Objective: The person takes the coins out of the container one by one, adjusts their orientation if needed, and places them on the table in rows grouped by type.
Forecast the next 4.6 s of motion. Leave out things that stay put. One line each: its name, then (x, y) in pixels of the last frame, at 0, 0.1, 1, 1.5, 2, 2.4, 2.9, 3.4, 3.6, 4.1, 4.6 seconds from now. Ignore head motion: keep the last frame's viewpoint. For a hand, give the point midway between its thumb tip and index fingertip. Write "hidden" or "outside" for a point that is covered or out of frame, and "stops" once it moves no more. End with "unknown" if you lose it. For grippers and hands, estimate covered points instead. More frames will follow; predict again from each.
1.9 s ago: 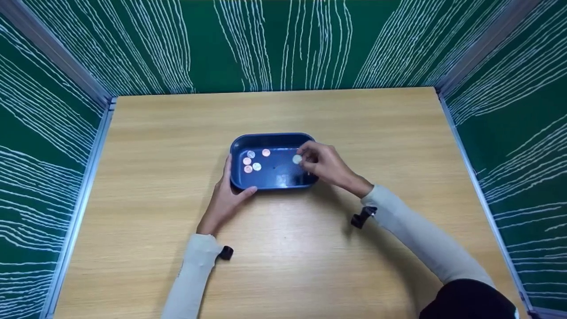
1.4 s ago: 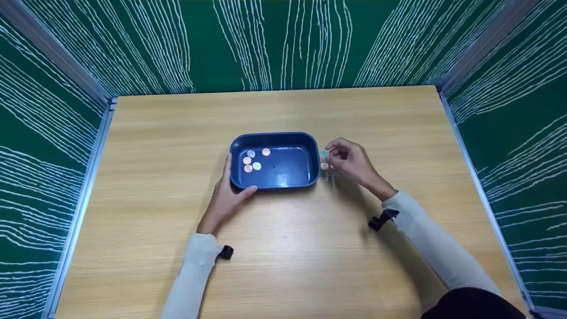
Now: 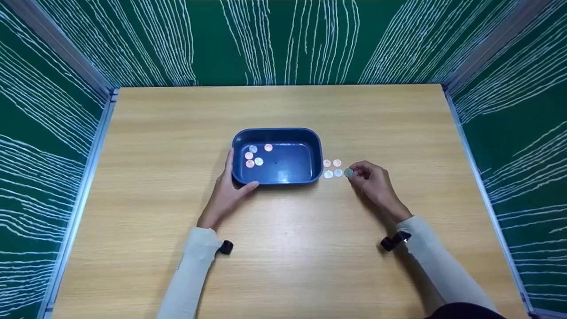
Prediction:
right hand: (361, 171) (361, 171) (362, 171) (354, 162) (336, 150) (321, 147) (308, 144) (291, 150) (286, 153) (278, 155) (272, 157)

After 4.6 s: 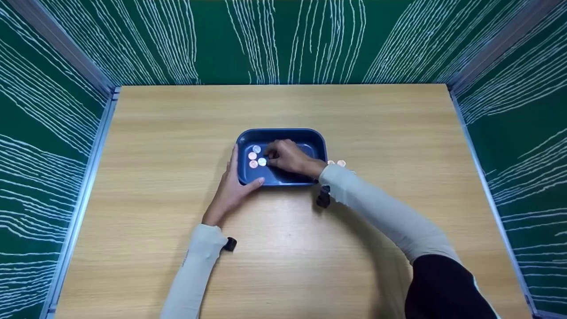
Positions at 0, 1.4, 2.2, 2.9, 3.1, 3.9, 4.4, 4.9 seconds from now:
silver coin: (262, 162) hidden hidden (297, 157) (305, 155) (345, 155) (358, 167) (363, 174)
right hand: (276, 158) (275, 162) (290, 161) (308, 155) (317, 152) (355, 154) (371, 165) (377, 173)

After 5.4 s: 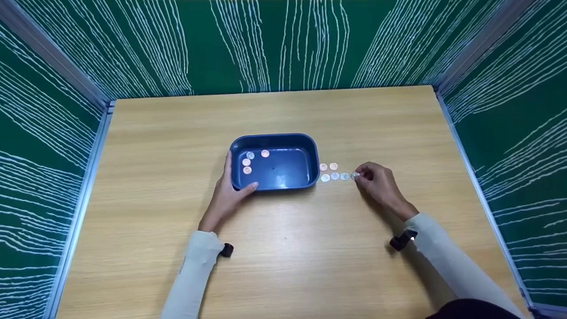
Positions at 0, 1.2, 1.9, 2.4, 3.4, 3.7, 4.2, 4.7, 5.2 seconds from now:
right hand: (367, 173) (368, 160) (342, 148) (319, 148) (293, 155) (289, 153) (282, 156) (278, 153) (277, 156)

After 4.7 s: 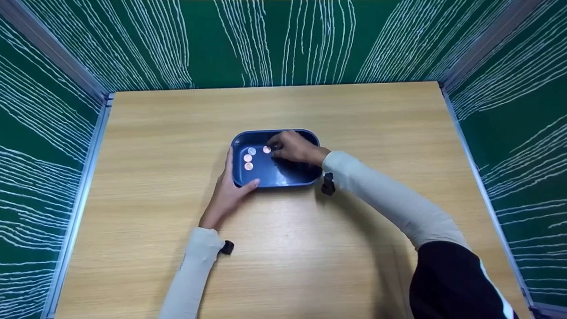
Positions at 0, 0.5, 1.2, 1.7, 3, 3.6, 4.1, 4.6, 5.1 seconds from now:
copper coin: (267, 150) (269, 154) hidden hidden (320, 158) (341, 160) (346, 163) stops
right hand: (281, 149) (279, 152) (284, 155) (289, 157) (331, 156) (356, 158) (359, 161) (361, 161) (362, 157)

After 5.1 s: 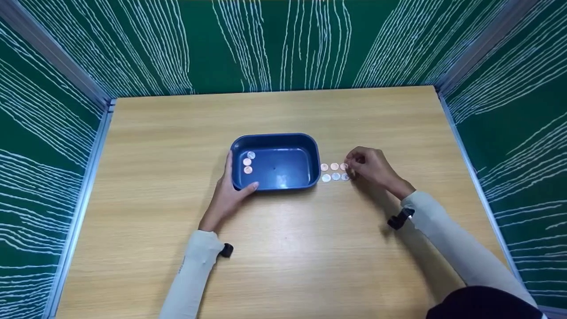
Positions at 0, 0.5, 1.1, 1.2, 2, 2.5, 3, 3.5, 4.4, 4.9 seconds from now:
right hand: (359, 160) (348, 153) (327, 150) (326, 150) (303, 152) (285, 155) (269, 164) (259, 167) (260, 170) (269, 170)

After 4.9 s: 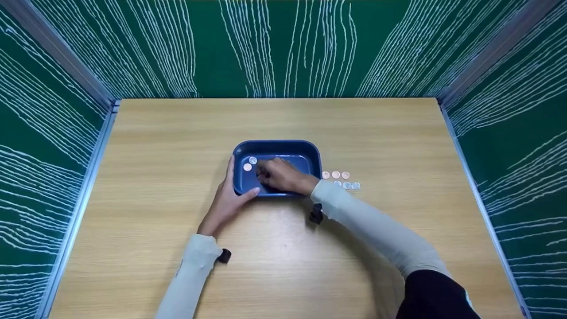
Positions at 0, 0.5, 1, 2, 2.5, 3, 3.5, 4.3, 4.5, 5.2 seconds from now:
copper coin: hidden hidden hidden (309, 167) (332, 163) (351, 170) (355, 175) stops
right hand: (270, 176) (283, 177) (292, 175) (318, 166) (343, 162) (364, 168) stops

